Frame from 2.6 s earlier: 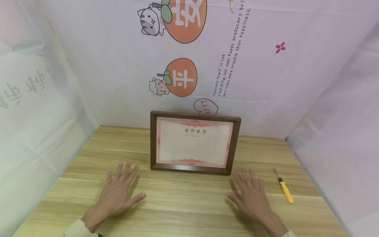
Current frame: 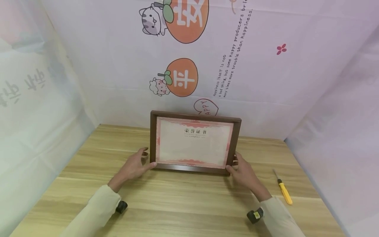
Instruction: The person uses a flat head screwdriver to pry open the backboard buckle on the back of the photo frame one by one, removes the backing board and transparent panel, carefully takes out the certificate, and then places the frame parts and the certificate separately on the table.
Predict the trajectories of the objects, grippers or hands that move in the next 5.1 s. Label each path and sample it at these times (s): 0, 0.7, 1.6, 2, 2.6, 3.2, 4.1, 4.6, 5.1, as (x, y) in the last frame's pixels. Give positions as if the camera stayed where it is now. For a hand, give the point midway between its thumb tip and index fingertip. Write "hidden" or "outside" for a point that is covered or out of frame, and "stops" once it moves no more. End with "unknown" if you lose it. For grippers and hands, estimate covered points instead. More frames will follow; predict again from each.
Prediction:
left hand: (155, 155) (158, 150) (159, 145) (159, 143) (158, 142) stops
right hand: (233, 158) (234, 152) (236, 147) (236, 146) (236, 147) (237, 148) stops

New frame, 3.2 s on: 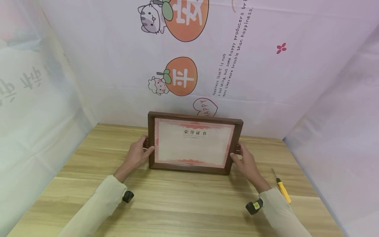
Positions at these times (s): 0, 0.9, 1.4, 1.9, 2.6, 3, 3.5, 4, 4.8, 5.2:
brown wooden photo frame: (193, 143) (192, 143) (193, 143) (193, 144) (193, 146) (193, 146) (193, 148) (193, 150) (192, 165) (191, 167)
left hand: (157, 143) (155, 144) (156, 144) (155, 144) (150, 139) (151, 139) (149, 144) (150, 142) (152, 152) (152, 153)
right hand: (236, 147) (235, 148) (236, 150) (235, 150) (241, 145) (241, 145) (239, 146) (240, 148) (236, 156) (235, 158)

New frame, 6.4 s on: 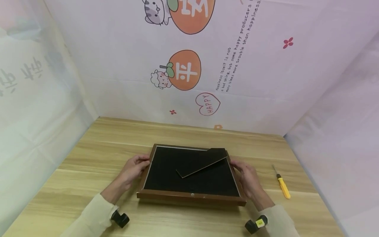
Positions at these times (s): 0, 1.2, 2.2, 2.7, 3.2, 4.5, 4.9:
right hand: (236, 161) (234, 165) (232, 166) (231, 167) (231, 167) (255, 167) (280, 168)

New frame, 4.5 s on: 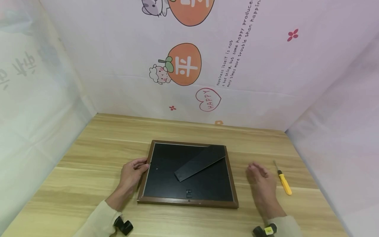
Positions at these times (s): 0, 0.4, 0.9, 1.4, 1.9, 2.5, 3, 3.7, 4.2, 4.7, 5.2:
yellow-handled screwdriver: (283, 179) (283, 179) (282, 178) (278, 176) (261, 165) (231, 160) (215, 160) (197, 160) (188, 160) (181, 162) (176, 163)
right hand: (256, 164) (282, 165) (288, 174) (283, 177) (265, 165) (236, 161) (218, 160) (200, 161) (191, 161) (185, 163) (180, 164)

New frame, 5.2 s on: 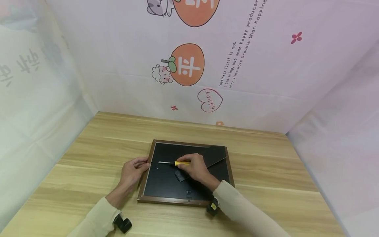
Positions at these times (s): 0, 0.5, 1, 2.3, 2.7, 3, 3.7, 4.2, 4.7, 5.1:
yellow-handled screwdriver: (178, 163) (173, 163) (171, 162) (169, 159) (168, 160) (167, 160) (158, 156) (163, 156) (169, 157) (167, 158)
right hand: (181, 164) (176, 164) (174, 163) (174, 159) (172, 160) (170, 159) (157, 155) (164, 155) (173, 156) (171, 157)

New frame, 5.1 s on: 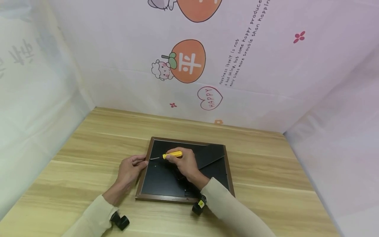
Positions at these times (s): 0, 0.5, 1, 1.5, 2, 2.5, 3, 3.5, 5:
yellow-handled screwdriver: (166, 156) (159, 152) (147, 149) (162, 151) (162, 153) (157, 151) (152, 149) (164, 156) (208, 160)
left hand: (150, 159) (151, 159) (151, 158) (150, 159) (150, 159) (151, 159) (151, 159) (151, 159) (169, 141)
right hand: (170, 155) (159, 152) (147, 152) (164, 149) (166, 152) (158, 152) (153, 151) (170, 155) (214, 163)

